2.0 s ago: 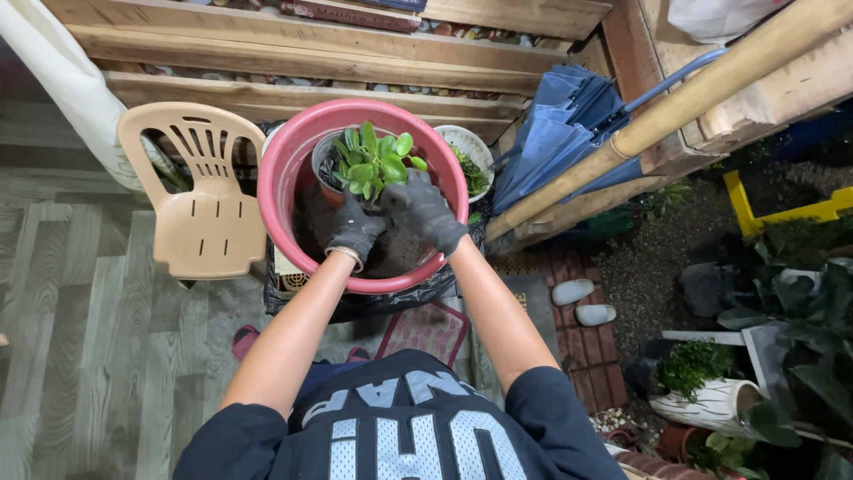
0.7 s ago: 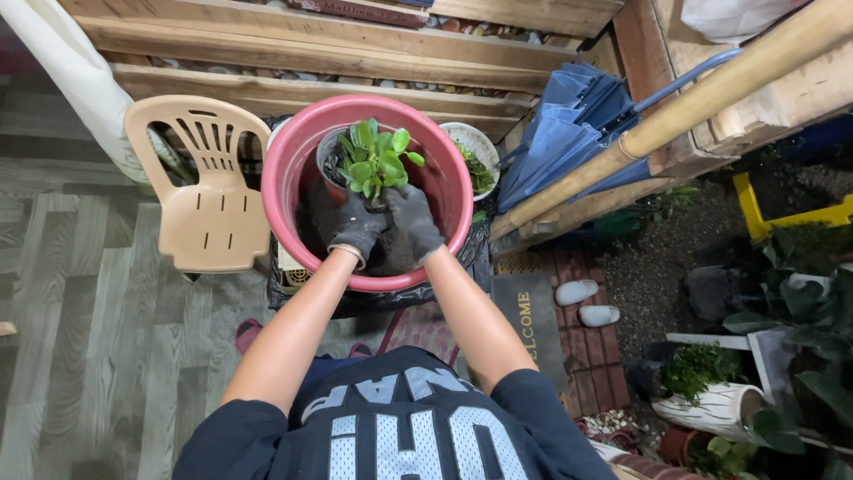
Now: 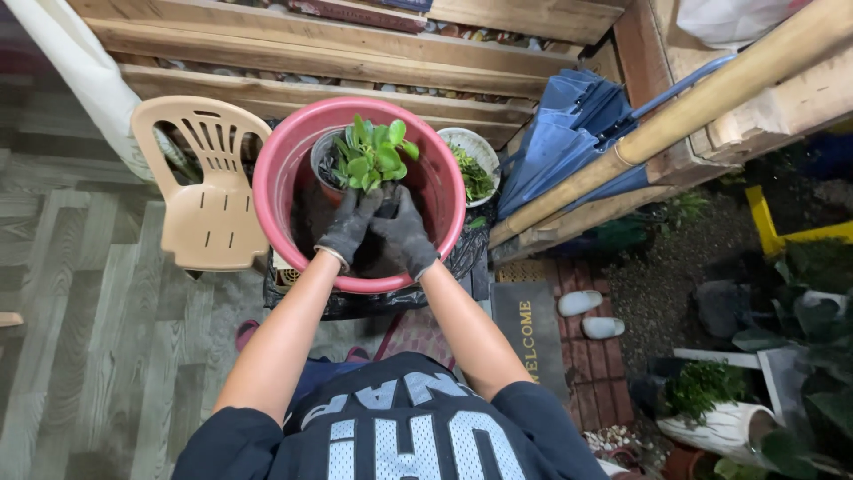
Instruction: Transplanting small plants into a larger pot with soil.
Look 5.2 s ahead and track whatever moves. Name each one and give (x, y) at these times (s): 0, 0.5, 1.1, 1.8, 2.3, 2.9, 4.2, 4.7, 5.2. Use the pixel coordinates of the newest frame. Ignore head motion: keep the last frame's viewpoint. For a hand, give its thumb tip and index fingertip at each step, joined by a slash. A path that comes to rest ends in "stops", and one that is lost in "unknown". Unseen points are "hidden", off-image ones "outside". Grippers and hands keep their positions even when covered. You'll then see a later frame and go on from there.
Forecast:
leafy plant in black nursery bag: (377, 165) (366, 170) (380, 188) (384, 189) (382, 191) (381, 198) (380, 185) (370, 178) (360, 174)
left hand: (376, 193)/(363, 177) (346, 190)/(363, 195) (358, 196)/(370, 196) (376, 223)/(385, 215) (358, 189)/(374, 197) (364, 199)/(374, 197) (363, 208)/(368, 193) (358, 203)/(361, 190) (361, 208)/(360, 193)
right hand: (367, 220)/(384, 184) (362, 226)/(370, 186) (385, 198)/(368, 189) (390, 202)/(385, 190) (398, 186)/(374, 184) (385, 193)/(372, 191) (381, 202)/(381, 188) (374, 201)/(372, 183) (370, 205)/(371, 183)

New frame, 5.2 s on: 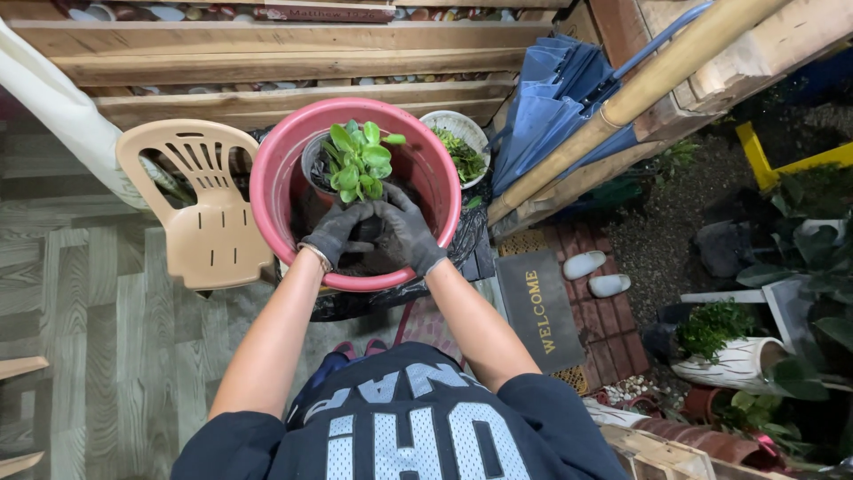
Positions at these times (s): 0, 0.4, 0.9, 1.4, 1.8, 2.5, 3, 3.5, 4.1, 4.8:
leafy plant in black nursery bag: (361, 176) (366, 179) (373, 182) (372, 182) (373, 188) (373, 182) (370, 183) (380, 193) (381, 207) (373, 190)
left hand: (367, 209)/(363, 194) (369, 211)/(365, 191) (374, 215)/(370, 192) (358, 201)/(367, 194) (366, 200)/(375, 198) (367, 210)/(371, 196) (370, 207)/(369, 190) (351, 193)/(371, 197) (367, 209)/(376, 206) (364, 205)/(378, 205)
right hand: (376, 205)/(373, 182) (387, 192)/(362, 190) (386, 193)/(369, 190) (389, 191)/(368, 189) (387, 197)/(376, 184) (394, 193)/(371, 187) (382, 205)/(378, 189) (395, 192)/(366, 196) (387, 199)/(372, 200) (388, 200)/(376, 193)

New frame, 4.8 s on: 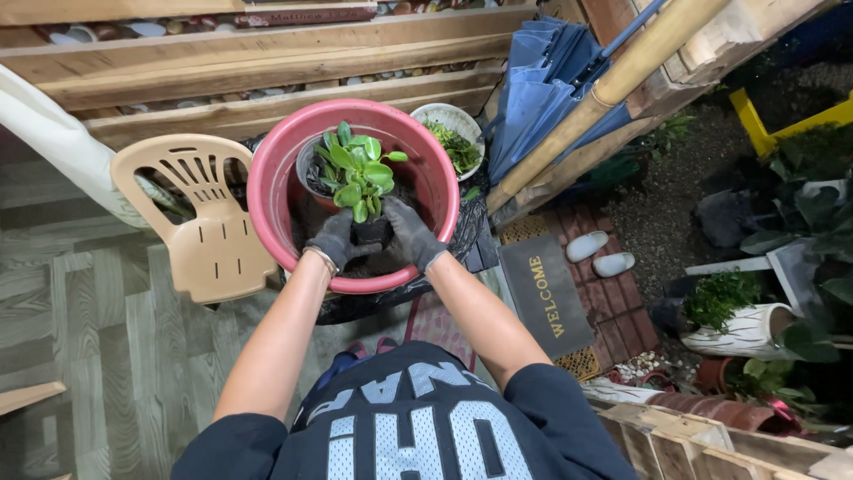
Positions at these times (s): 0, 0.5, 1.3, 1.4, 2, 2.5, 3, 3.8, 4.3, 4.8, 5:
left hand: (358, 206)/(372, 205) (384, 232)/(363, 195) (374, 213)/(346, 185) (374, 213)/(346, 185) (378, 221)/(351, 189) (387, 228)/(363, 191) (354, 202)/(356, 189) (355, 202)/(351, 202) (351, 215)/(349, 214) (361, 219)/(365, 207) (359, 206)/(368, 198)
right hand: (381, 200)/(369, 193) (392, 190)/(369, 191) (366, 222)/(363, 207) (361, 222)/(358, 206) (387, 212)/(381, 200) (361, 232)/(379, 187) (366, 236)/(381, 194) (365, 243)/(376, 194) stops

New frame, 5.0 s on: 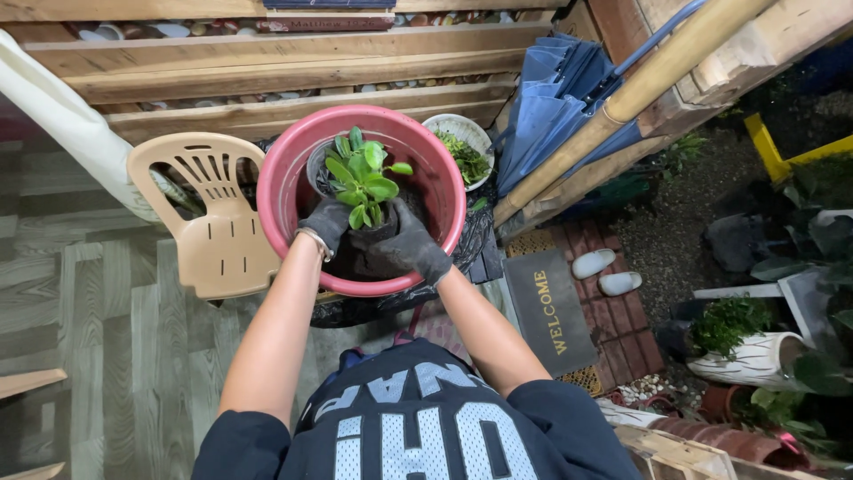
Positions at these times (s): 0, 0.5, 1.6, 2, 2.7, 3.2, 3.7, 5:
leafy plant in black nursery bag: (368, 192) (363, 189) (376, 205) (382, 201) (465, 184) (422, 202) (420, 208) hidden
round pot of leafy cuttings: (339, 164) (339, 164) (339, 164) (339, 164) (339, 164) (339, 164) (339, 164) (336, 183)
left hand: (358, 209)/(368, 201) (359, 219)/(367, 203) (358, 232)/(356, 230) (358, 242)/(355, 223) (288, 237)/(294, 217) (272, 287)/(277, 269) unknown
right hand: (366, 248)/(375, 193) (370, 247)/(375, 198) (386, 211)/(390, 203) (394, 210)/(398, 215) (469, 193)/(469, 193) (428, 206)/(431, 210) (423, 209)/(426, 210) (358, 210)/(353, 200)

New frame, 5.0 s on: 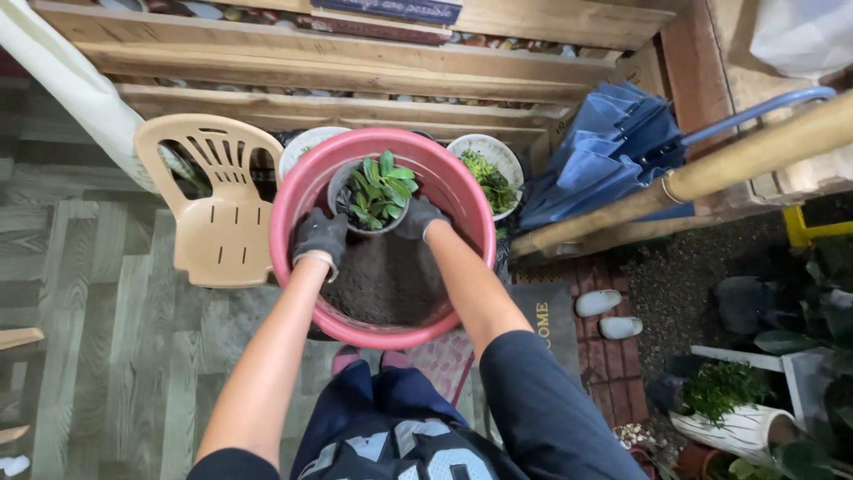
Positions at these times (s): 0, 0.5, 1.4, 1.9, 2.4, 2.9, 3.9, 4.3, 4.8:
round pot of leafy cuttings: (371, 195) (363, 183) (373, 171) (378, 170) (385, 172) (388, 200) (395, 208) stops
left hand: (342, 215)/(326, 218) (333, 201)/(334, 202) (339, 194)/(338, 182) (346, 193)/(344, 184) (349, 192)/(349, 186) (355, 211)/(350, 210) (356, 199)/(360, 191) (356, 201)/(356, 195) (356, 182)/(360, 183)
right hand: (387, 220)/(380, 208) (387, 282)/(374, 276) (335, 250)/(326, 232) (362, 285)/(352, 279) (362, 228)/(350, 197) (395, 301)/(377, 267) (392, 301)/(398, 293) stops

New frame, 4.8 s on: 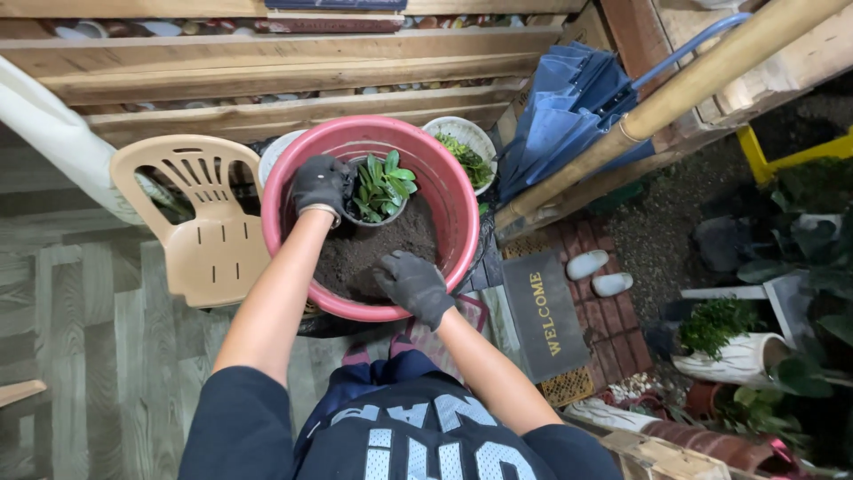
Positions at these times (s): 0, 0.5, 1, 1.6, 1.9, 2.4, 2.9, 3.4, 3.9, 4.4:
empty black plastic nursery bag: (349, 180) (378, 225) (381, 229) (409, 219) (385, 233) (391, 238) (392, 235) (384, 226) (372, 228) (373, 240)
left hand: (338, 167)/(342, 169) (361, 221)/(359, 219) (357, 221)/(356, 215) (391, 244)/(392, 232) (388, 235)/(367, 206) (378, 236)/(381, 216) (367, 231)/(372, 227) (366, 225)/(363, 212) (356, 241)/(360, 211) (361, 243)/(370, 221)
right hand: (376, 274)/(379, 266) (399, 231)/(399, 224) (404, 238)/(410, 229) (413, 228)/(411, 229) (396, 235)/(397, 228) (399, 226)/(409, 224) (407, 229)/(411, 226) (401, 231)/(395, 219) (373, 274)/(376, 262) (389, 244)/(383, 231)

